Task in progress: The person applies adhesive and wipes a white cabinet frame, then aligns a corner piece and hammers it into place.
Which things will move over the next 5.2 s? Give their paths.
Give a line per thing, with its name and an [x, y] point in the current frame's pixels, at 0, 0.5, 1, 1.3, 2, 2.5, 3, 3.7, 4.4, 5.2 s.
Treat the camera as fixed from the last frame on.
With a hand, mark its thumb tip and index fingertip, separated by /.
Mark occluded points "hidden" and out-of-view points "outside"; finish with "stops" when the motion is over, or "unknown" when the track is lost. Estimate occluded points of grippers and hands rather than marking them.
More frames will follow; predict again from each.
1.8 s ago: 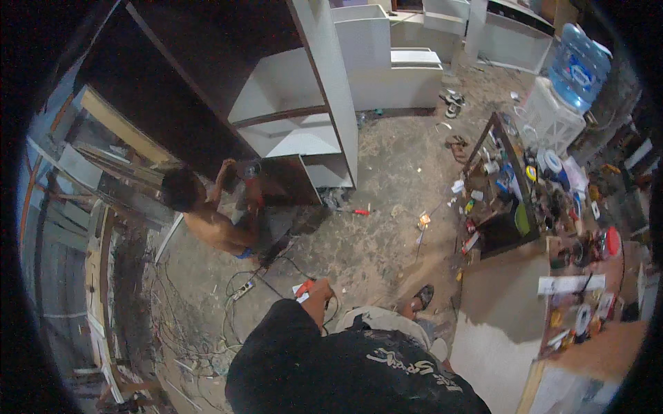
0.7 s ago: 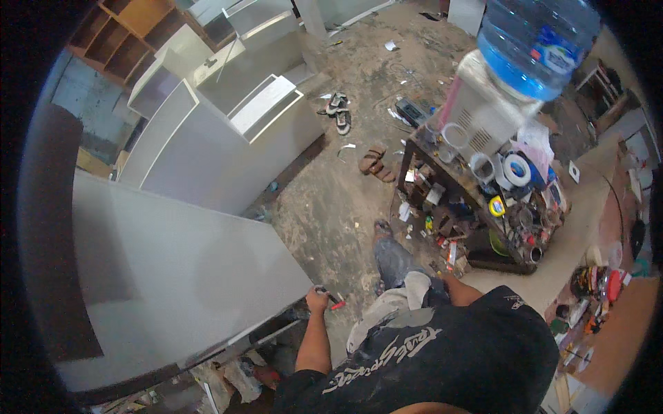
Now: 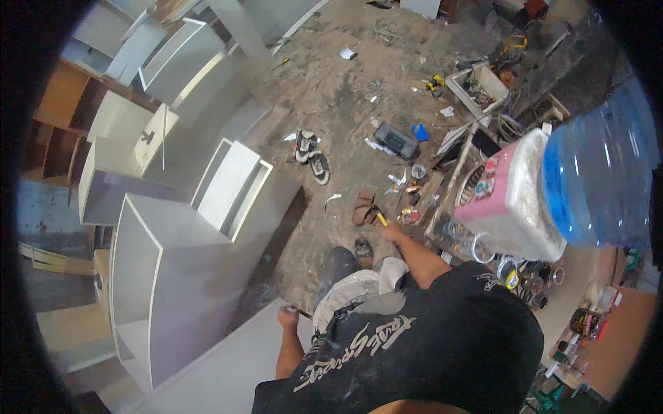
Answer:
claw hammer with yellow and black handle: [381, 217] [397, 200] [405, 147] [408, 108] [411, 48] hidden hidden hidden [515, 39] outside
thin metal cutter blade: [294, 309] [282, 209] [299, 111] [298, 72] [337, 27] [378, 7] outside outside outside outside
left hand: [295, 315]/[286, 313] [284, 208]/[280, 205] [293, 112]/[290, 111] [304, 70]/[301, 69] [341, 29]/[338, 28] [381, 7]/[380, 6] outside outside outside outside
right hand: [371, 231]/[376, 232] [391, 198]/[396, 206] [378, 138]/[382, 147] [374, 90]/[378, 98] [402, 41]/[403, 48] [416, 27]/[417, 32] [445, 25]/[445, 29] [476, 26]/[475, 29] [513, 36]/[511, 38] outside/[495, 0]

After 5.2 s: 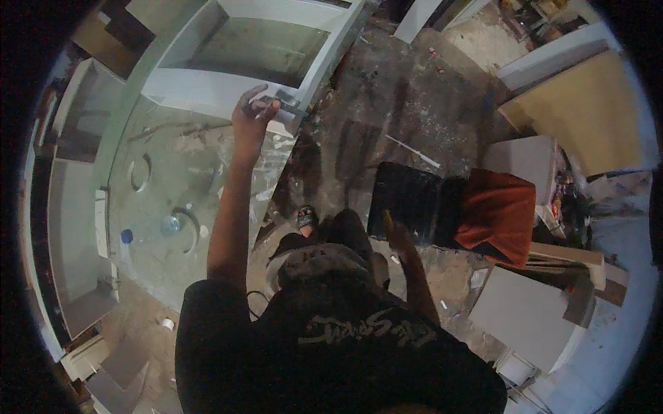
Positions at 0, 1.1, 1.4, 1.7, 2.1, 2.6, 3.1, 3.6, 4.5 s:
claw hammer with yellow and black handle: [390, 223] [378, 160] [381, 153] [383, 154] [395, 142] [402, 130] [396, 129] [365, 107] [358, 111]
thin metal cutter blade: [284, 109] [304, 99] [304, 98] [305, 96] [302, 103] [304, 103] stops
left hand: [277, 107]/[266, 91] [288, 101]/[292, 83] [287, 101]/[293, 76] [289, 99]/[296, 73] [287, 103]/[293, 80] [284, 105]/[293, 81] [287, 103]/[294, 82] [289, 105]/[294, 78] [289, 106]/[291, 76]
right hand: [384, 230]/[382, 228] [379, 169]/[380, 163] [384, 162]/[387, 154] [388, 163]/[391, 150] [389, 152]/[393, 147] [388, 150]/[390, 141] [381, 149]/[383, 138] [336, 129]/[339, 117] [331, 129]/[331, 121]

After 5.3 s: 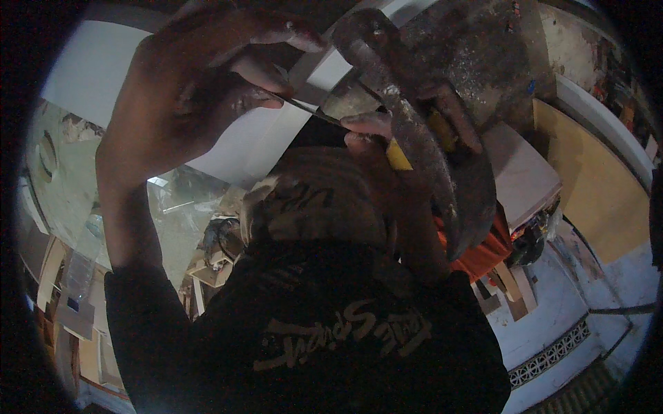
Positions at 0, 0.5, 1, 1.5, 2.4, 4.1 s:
claw hammer with yellow and black handle: [414, 137] [411, 141] [473, 167] [526, 172] outside outside
thin metal cutter blade: [310, 110] [316, 117] [314, 121] [307, 92] [297, 50] [304, 40]
left hand: [251, 102]/[282, 29] [251, 100]/[273, 28] [259, 105]/[308, 42] [236, 119]/[190, 74] [339, 83]/[295, 142] [347, 75]/[324, 135]
right hand: [353, 142]/[354, 125] [353, 144]/[360, 121] [429, 157]/[425, 138] [490, 149]/[479, 135] outside outside

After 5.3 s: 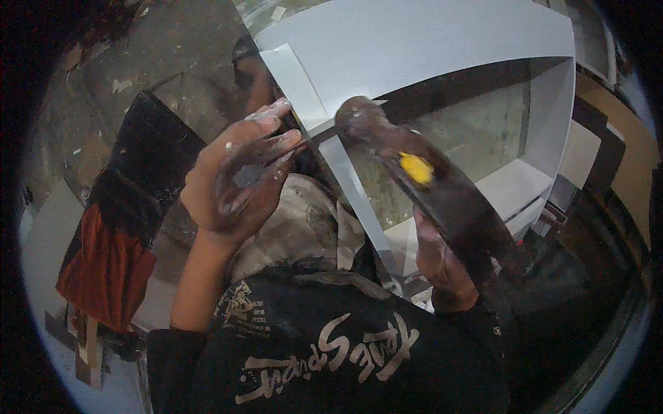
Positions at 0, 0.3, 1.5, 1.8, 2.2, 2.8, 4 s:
claw hammer with yellow and black handle: [420, 186] [389, 189] [396, 184] [387, 193] [383, 200] [408, 203] [424, 189]
thin metal cutter blade: [336, 124] [339, 120] [341, 112] [344, 112] [349, 110] [347, 109] [335, 114]
left hand: [286, 149]/[261, 116] [285, 148]/[259, 115] [286, 138]/[261, 101] [292, 139]/[265, 99] [289, 140]/[263, 103] [294, 136]/[266, 101] [293, 139]/[278, 104]
right hand: [399, 219]/[408, 176] [392, 214]/[398, 176] [378, 215]/[403, 153] [377, 216]/[394, 155] [371, 225]/[381, 176] [375, 232]/[400, 177] [396, 214]/[387, 199]

